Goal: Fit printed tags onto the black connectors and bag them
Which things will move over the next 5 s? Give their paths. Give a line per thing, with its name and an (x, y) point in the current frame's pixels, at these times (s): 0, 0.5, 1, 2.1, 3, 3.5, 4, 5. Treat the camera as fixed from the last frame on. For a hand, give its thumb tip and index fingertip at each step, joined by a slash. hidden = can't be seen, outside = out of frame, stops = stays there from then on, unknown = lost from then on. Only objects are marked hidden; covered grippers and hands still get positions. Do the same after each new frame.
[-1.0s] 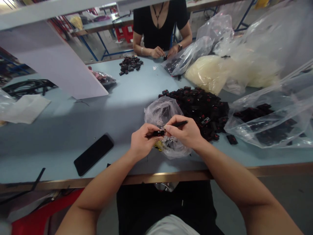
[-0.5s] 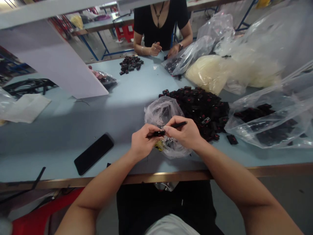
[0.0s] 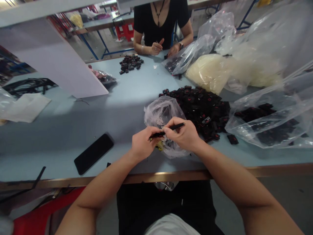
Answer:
black pen-like tool: (176, 127) (178, 125) (170, 132) (199, 102) (180, 111) (177, 113) stops
clear bag of black connectors: (104, 79) (104, 79) (104, 79) (104, 79) (104, 79) (104, 79) (105, 76) (126, 97)
pink crumpled bundle: (95, 73) (95, 73) (95, 73) (95, 73) (95, 73) (95, 73) (95, 73) (112, 89)
left hand: (159, 136)/(160, 132) (160, 134)/(158, 130) (158, 133)/(154, 125) (152, 124)/(154, 121) (125, 101)/(125, 96) unknown
right hand: (164, 129)/(165, 132) (167, 126)/(168, 129) (161, 130)/(159, 129) (196, 98)/(194, 94) (177, 115)/(172, 109) (176, 117)/(170, 110) (176, 116)/(170, 110) (173, 117)/(169, 111)

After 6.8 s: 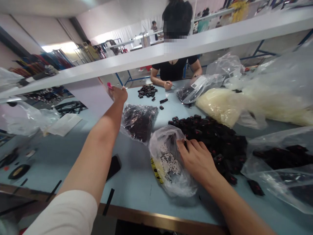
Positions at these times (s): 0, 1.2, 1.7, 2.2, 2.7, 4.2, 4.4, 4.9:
black pen-like tool: (185, 144) (190, 140) (158, 117) hidden hidden hidden hidden hidden
clear bag of black connectors: (139, 122) hidden (114, 146) (106, 154) (106, 154) (109, 152) (116, 146) (113, 128)
right hand: (184, 148)/(179, 140) (179, 148)/(179, 137) (147, 127)/(143, 120) (131, 117)/(131, 111) (125, 122)/(127, 125) unknown

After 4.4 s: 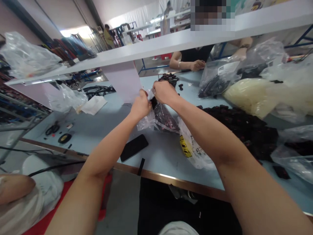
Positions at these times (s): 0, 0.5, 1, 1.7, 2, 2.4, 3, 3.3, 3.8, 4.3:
clear bag of black connectors: (162, 116) (156, 103) (152, 106) (159, 106) (163, 105) stops
black connector: hidden hidden hidden hidden hidden (161, 107) (187, 132) (187, 131) (190, 131) (191, 132)
left hand: (149, 102)/(147, 96) (138, 114)/(143, 111) (154, 120)/(161, 118) (164, 114)/(161, 106) (167, 112)/(164, 103) (162, 112)/(161, 109) (191, 137)/(189, 131) (191, 134)/(189, 127) (192, 135)/(190, 128) (192, 135)/(192, 128)
right hand: (156, 91)/(154, 90) (156, 75)/(154, 74) (159, 101)/(156, 92) (216, 116)/(212, 111) (208, 119)/(201, 115) (209, 128)/(202, 124) (203, 133)/(199, 127) (204, 134)/(198, 134) (198, 143)/(194, 142) (199, 140)/(196, 141)

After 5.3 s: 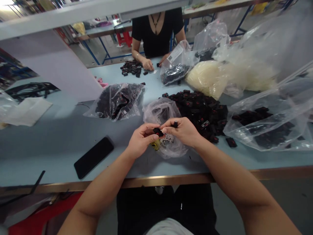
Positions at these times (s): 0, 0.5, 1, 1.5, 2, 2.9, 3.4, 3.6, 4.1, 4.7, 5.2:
black pen-like tool: (174, 125) (174, 127) (174, 124) (174, 123) (174, 122) (170, 126) (178, 122) (182, 121) (179, 116) (174, 123) (174, 124)
right hand: (160, 130)/(161, 130) (158, 134)/(163, 135) (161, 128)/(163, 130) (166, 136)/(166, 135) (161, 128)/(161, 128) (160, 138)/(164, 133) (178, 105)/(170, 120) (185, 103)/(172, 118) (169, 118)/(168, 119) (165, 127)/(162, 129) (165, 127)/(164, 130)

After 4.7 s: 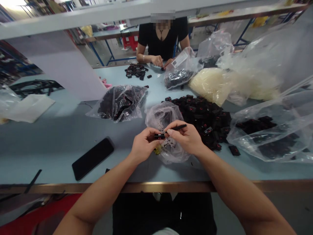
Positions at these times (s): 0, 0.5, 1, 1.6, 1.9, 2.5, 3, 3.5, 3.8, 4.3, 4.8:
black pen-like tool: (178, 128) (177, 128) (177, 130) (178, 129) (177, 130) (176, 130) (174, 131) (175, 134) (177, 133) (217, 107) (191, 120)
black connector: (159, 136) (161, 137) (161, 138) (161, 139) (161, 138) (162, 139) (161, 140) (159, 136) (162, 130) hidden hidden
left hand: (164, 141)/(160, 135) (165, 142)/(161, 136) (164, 143)/(161, 136) (165, 143)/(162, 137) (164, 143)/(162, 137) (163, 143)/(162, 137) (162, 143)/(162, 138) (159, 139)/(157, 131) (161, 137)/(156, 130) (137, 118)/(134, 117) (124, 120)/(125, 113)
right hand: (168, 131)/(165, 133) (168, 131)/(166, 134) (168, 133)/(167, 136) (168, 132)/(168, 135) (167, 133)/(166, 135) (167, 133)/(167, 137) (167, 134)/(166, 138) (164, 133)/(161, 133) (168, 129)/(165, 128) (208, 99)/(207, 98) (184, 112)/(183, 112)

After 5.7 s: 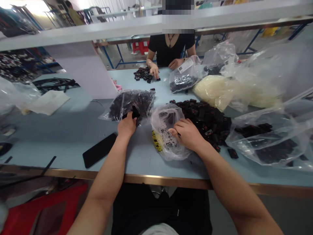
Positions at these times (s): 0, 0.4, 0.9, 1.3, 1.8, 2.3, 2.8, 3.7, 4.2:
black connector: hidden hidden (132, 113) (156, 128) (161, 131) (163, 132) (164, 134) (161, 130) (162, 131)
left hand: (135, 118)/(132, 113) (136, 119)/(135, 115) (134, 116)/(134, 113) (156, 126)/(157, 123) (161, 132)/(161, 126) (163, 135)/(162, 128) (165, 137)/(163, 130) (162, 132)/(160, 126) (163, 133)/(160, 127)
right hand: (169, 129)/(174, 134) (173, 135)/(167, 132) (171, 141)/(169, 139) (172, 138)/(170, 139) (171, 132)/(169, 132) (167, 132)/(168, 131) (164, 132)/(168, 134) (170, 137)/(170, 137) (170, 139)/(170, 139)

